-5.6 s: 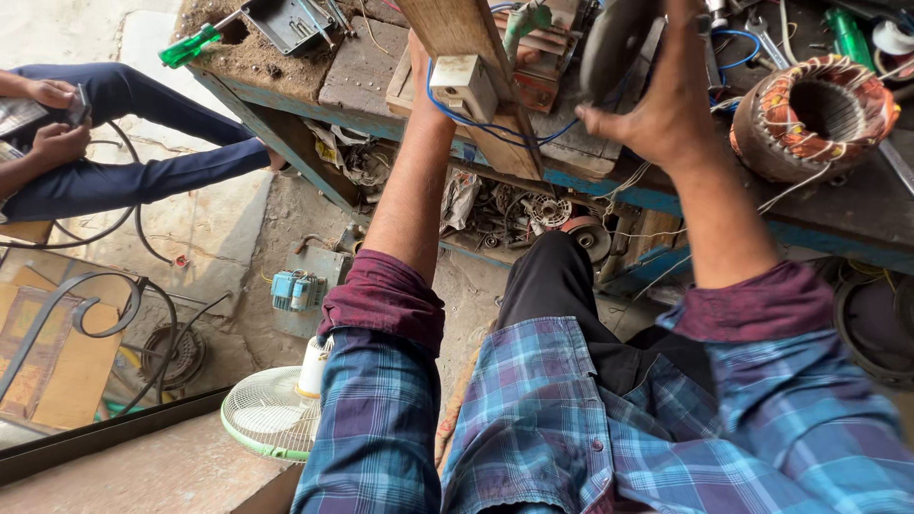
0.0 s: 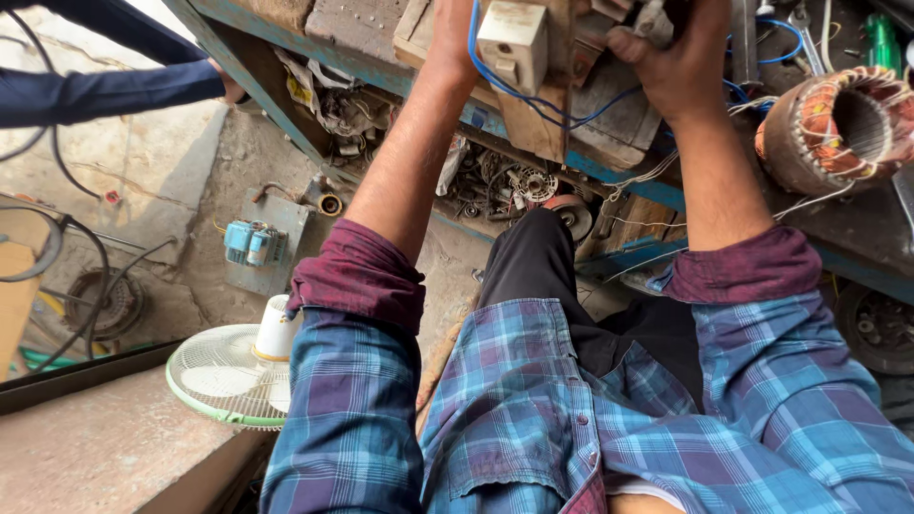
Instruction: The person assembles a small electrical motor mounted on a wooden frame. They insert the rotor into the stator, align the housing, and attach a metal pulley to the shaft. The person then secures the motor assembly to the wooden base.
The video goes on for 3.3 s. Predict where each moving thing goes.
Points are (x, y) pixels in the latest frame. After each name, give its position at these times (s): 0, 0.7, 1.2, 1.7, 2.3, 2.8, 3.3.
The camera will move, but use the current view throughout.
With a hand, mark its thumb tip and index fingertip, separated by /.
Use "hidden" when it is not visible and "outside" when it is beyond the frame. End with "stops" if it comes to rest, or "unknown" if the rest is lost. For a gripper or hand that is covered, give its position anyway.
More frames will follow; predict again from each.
dark metal pulley wheel: (653, 17) outside outside outside (680, 19) stops
right hand: (612, 54)/outside (601, 43)/outside (596, 45)/outside (613, 45)/outside (652, 50)/outside (623, 79)/outside (637, 48)/outside

